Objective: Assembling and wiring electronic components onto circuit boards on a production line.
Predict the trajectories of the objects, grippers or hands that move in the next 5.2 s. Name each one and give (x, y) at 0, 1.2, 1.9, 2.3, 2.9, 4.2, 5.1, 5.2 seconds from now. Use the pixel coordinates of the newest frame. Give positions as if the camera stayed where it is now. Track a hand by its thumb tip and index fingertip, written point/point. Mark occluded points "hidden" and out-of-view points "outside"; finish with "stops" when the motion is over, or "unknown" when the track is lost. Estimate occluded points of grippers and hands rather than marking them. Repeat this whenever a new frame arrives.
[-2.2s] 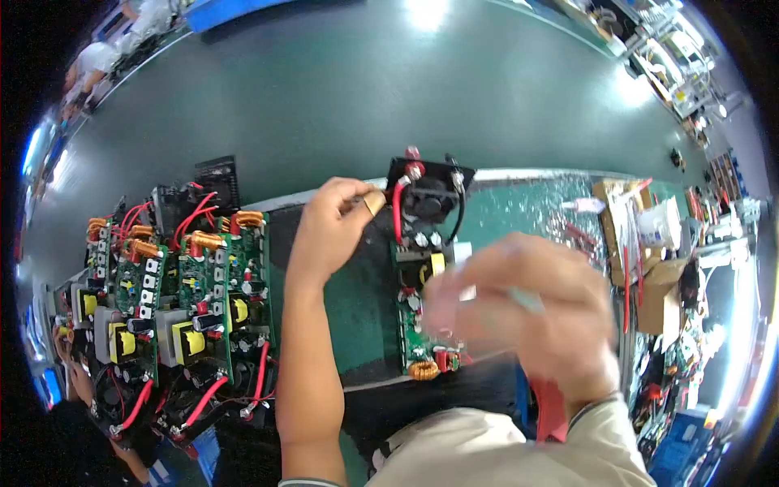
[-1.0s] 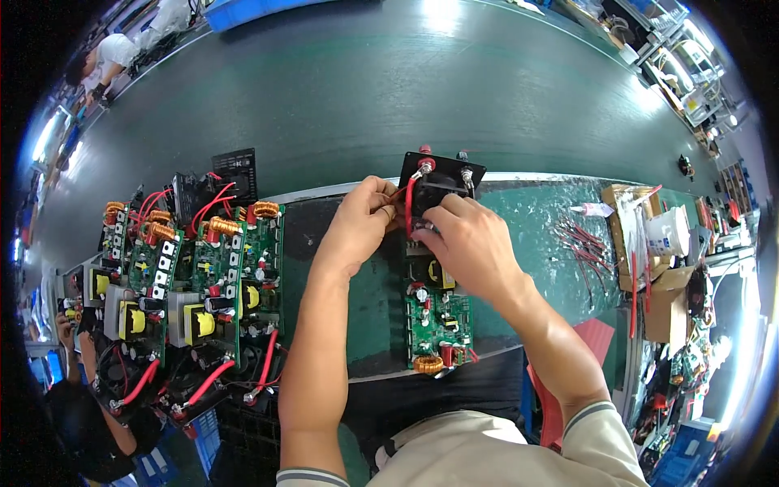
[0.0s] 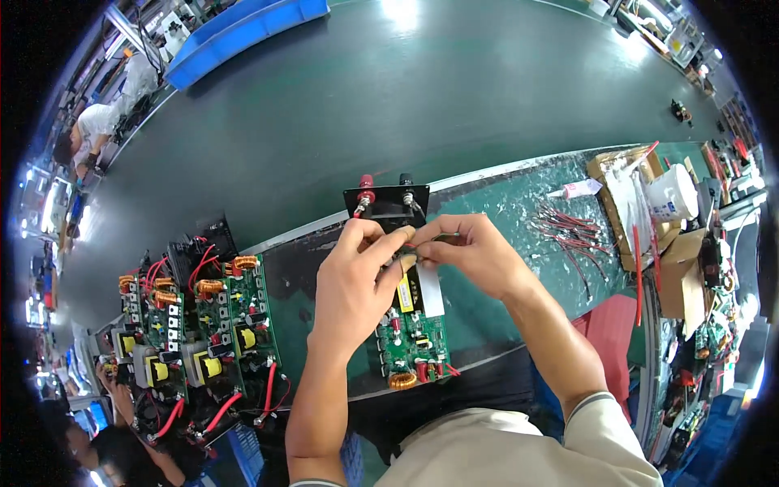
left hand: (401, 261)/(404, 228) (405, 251)/(407, 242) (395, 243)/(412, 184) (417, 305)/(428, 217) (405, 280)/(434, 200) (409, 292)/(422, 225) (396, 244)/(391, 238) (396, 242)/(391, 238)

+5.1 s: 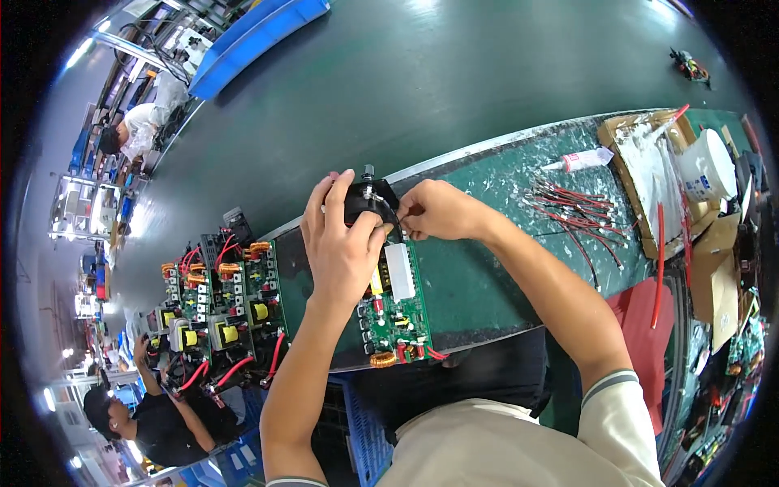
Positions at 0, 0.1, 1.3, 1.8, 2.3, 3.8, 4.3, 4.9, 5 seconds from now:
green circuit board assembly with fan and black end panels: (388, 278) (388, 277) (409, 277) (410, 284) (409, 284) (388, 277) (396, 276) (403, 287) (403, 290)
left hand: (379, 228)/(370, 223) (380, 226)/(371, 223) (386, 267)/(381, 208) (376, 265)/(383, 202) (377, 270)/(384, 208) (368, 243)/(363, 221) (376, 263)/(387, 202) (384, 261)/(387, 210) (386, 260)/(389, 208)

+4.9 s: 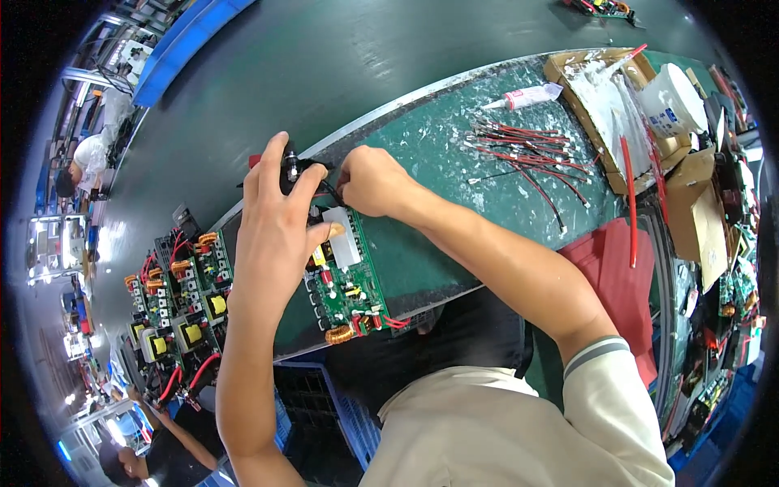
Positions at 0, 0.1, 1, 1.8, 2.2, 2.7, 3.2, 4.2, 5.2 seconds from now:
green circuit board assembly with fan and black end panels: (336, 250) (336, 253) (345, 264) (353, 262) (343, 288) (315, 281) (315, 281) (326, 236) (316, 228)
white glue tube: (529, 96) (529, 96) (529, 96) (529, 96) (529, 96) (443, 92) (346, 181) (401, 210) (406, 215)
left hand: (324, 229)/(316, 174) (325, 227)/(318, 171) (319, 224)/(318, 168) (314, 213)/(318, 158) (308, 217)/(296, 161) (289, 233)/(255, 190) (313, 193)/(274, 159) (289, 204)/(253, 171) (277, 203)/(252, 174)
right hand: (350, 187)/(347, 187) (352, 185)/(349, 185) (346, 193)/(347, 187) (344, 182)/(345, 177) (417, 123)/(407, 99) (455, 115)/(460, 89) (384, 178)/(363, 158) (414, 201)/(396, 201) (424, 206)/(407, 202)

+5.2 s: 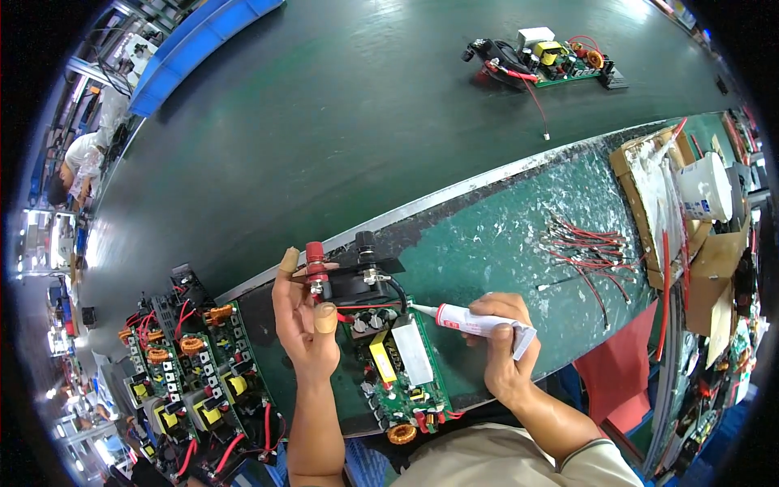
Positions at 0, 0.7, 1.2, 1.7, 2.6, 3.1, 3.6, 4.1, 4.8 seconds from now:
green circuit board assembly with fan and black end panels: (392, 351) (392, 350) (389, 359) (371, 368) (375, 362) (358, 343) (367, 343) (373, 353) (364, 376)
white glue tube: (477, 324) (474, 323) (492, 308) (586, 195) stops
thin red and black wire lead: hidden hidden hidden hidden hidden hidden hidden (620, 215) (535, 374)
left hand: (330, 305)/(285, 251) (329, 305)/(290, 249) (327, 293)/(284, 244) (279, 329)/(244, 313) (109, 378)/(103, 354) (431, 422)/(467, 382) (468, 367)/(453, 319) (464, 377)/(441, 322) (471, 384)/(482, 356)
right hand: (503, 322)/(476, 306) (501, 329)/(473, 309) (521, 310)/(495, 295) (620, 228)/(652, 203) (379, 486)/outside (486, 381)/(476, 362) (605, 249)/(605, 235) (634, 199)/(632, 199) (598, 315)/(586, 317)

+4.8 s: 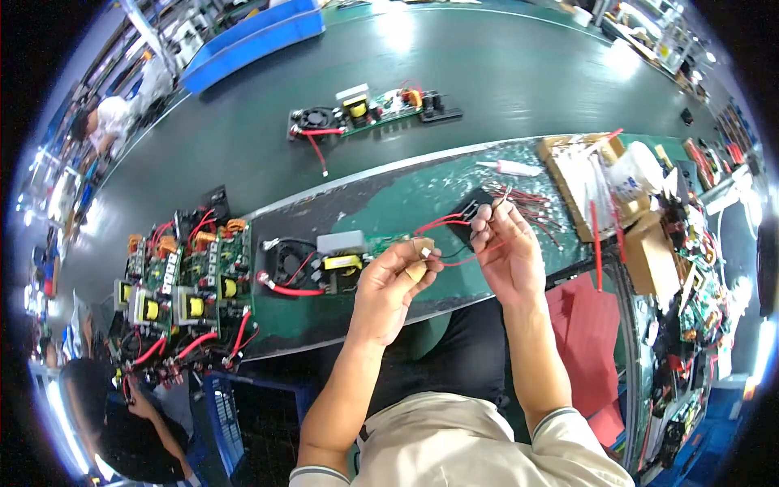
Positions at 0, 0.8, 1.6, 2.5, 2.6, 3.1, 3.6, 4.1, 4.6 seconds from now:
green circuit board assembly with fan and black end panels: (341, 262) (341, 262) (346, 272) (349, 272) (349, 272) (344, 270) (361, 263) stops
thin red and black wire lead: (469, 257) (393, 259) (388, 223) (391, 222) (389, 223) (381, 220) (394, 235) (379, 225) hidden
green circuit board assembly with fan and black end panels: (368, 113) (368, 113) (368, 113) (368, 113) (368, 113) (368, 113) (368, 113) (368, 113) (235, 176)
left hand: (420, 263)/(428, 244) (339, 266)/(342, 251) (380, 318)/(371, 272) (382, 318)/(370, 268) (385, 319)/(369, 269) (389, 307)/(367, 267) (381, 275)/(367, 250) (369, 233)/(367, 222) (235, 162)/(220, 152)
right hand: (506, 207)/(497, 207) (384, 274)/(375, 263) (379, 250)/(381, 252) (380, 248)/(383, 251) (379, 248)/(382, 251) (377, 244)/(380, 247) (394, 247)/(393, 242) (390, 238)/(383, 232) (389, 254)/(390, 246)

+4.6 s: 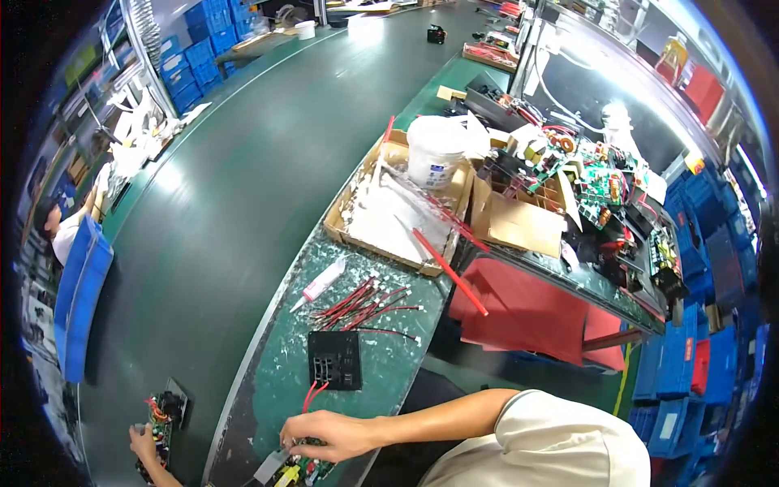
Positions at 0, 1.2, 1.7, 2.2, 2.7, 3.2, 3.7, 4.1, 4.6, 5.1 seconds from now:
green circuit board assembly with fan and black end panels: (158, 436) (98, 461) outside (670, 207) (676, 239) (666, 265) (653, 269) stops
right hand: (296, 454)/(290, 446) (311, 403)/(304, 394) outside/(412, 407) (629, 295)/(618, 256) (613, 327)/(608, 309) (630, 320)/(627, 313) (604, 309)/(600, 303) (582, 320)/(573, 316) outside outside

